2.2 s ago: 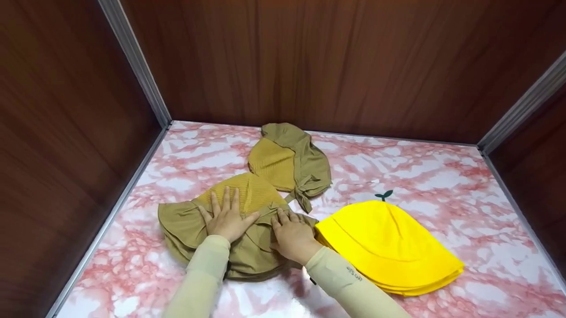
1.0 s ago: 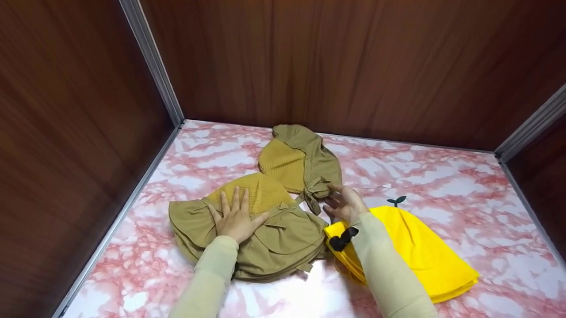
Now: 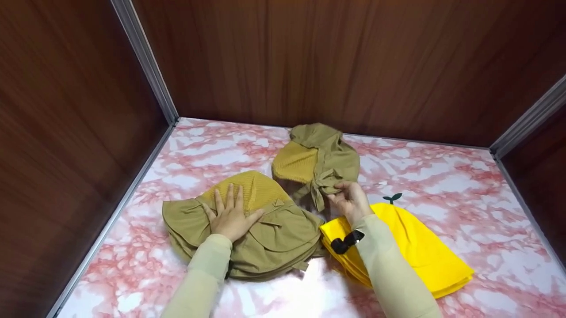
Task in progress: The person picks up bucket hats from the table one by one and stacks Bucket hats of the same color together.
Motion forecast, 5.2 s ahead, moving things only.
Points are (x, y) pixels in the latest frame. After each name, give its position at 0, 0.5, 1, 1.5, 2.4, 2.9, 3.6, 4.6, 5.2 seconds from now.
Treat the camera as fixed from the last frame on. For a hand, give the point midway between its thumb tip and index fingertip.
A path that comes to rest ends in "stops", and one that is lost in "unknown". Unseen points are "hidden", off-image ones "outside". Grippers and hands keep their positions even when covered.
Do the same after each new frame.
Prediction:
olive bucket hat with mustard knit crown: (317, 163) (331, 161) (334, 167) (328, 176) (325, 183) (331, 182) (337, 177) (345, 172) (342, 170)
left hand: (257, 193) (260, 193) (307, 186) (328, 180) (319, 189) (322, 191) (311, 176) (320, 185) (314, 183)
right hand: (340, 179) (347, 174) (347, 183) (340, 203) (363, 184) (364, 185) (364, 183) (363, 187) (360, 187)

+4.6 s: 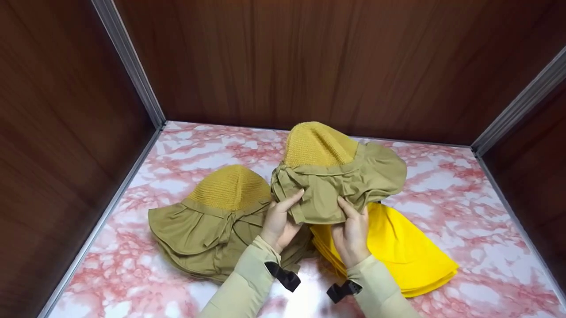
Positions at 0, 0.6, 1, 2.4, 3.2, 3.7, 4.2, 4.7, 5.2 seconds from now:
olive bucket hat with mustard knit crown: (333, 172) (330, 171) (322, 175) (320, 173) (315, 173) (307, 173) (298, 174) (288, 188) (249, 197)
left hand: (308, 186) (302, 184) (294, 187) (291, 186) (293, 195) (284, 195) (270, 193) (224, 166) (185, 178)
right hand: (351, 187) (348, 187) (355, 184) (356, 187) (349, 199) (360, 189) (362, 187) (363, 188) (328, 202)

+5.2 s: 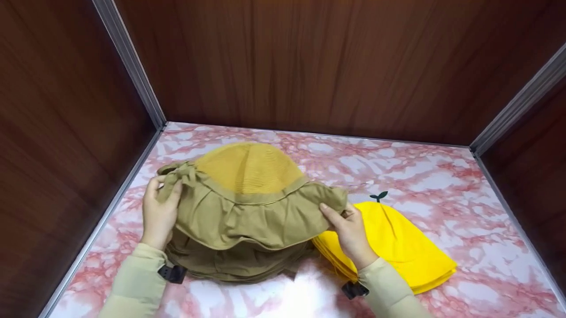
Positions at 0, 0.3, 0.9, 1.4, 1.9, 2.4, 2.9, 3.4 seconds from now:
olive bucket hat with mustard knit crown: (249, 196) (236, 213) (230, 221) stops
left hand: (185, 178) (169, 196) (168, 214) (193, 201) (238, 198) (242, 200) stops
right hand: (326, 201) (308, 213) (297, 221) (302, 210) (271, 230) (272, 233) unknown

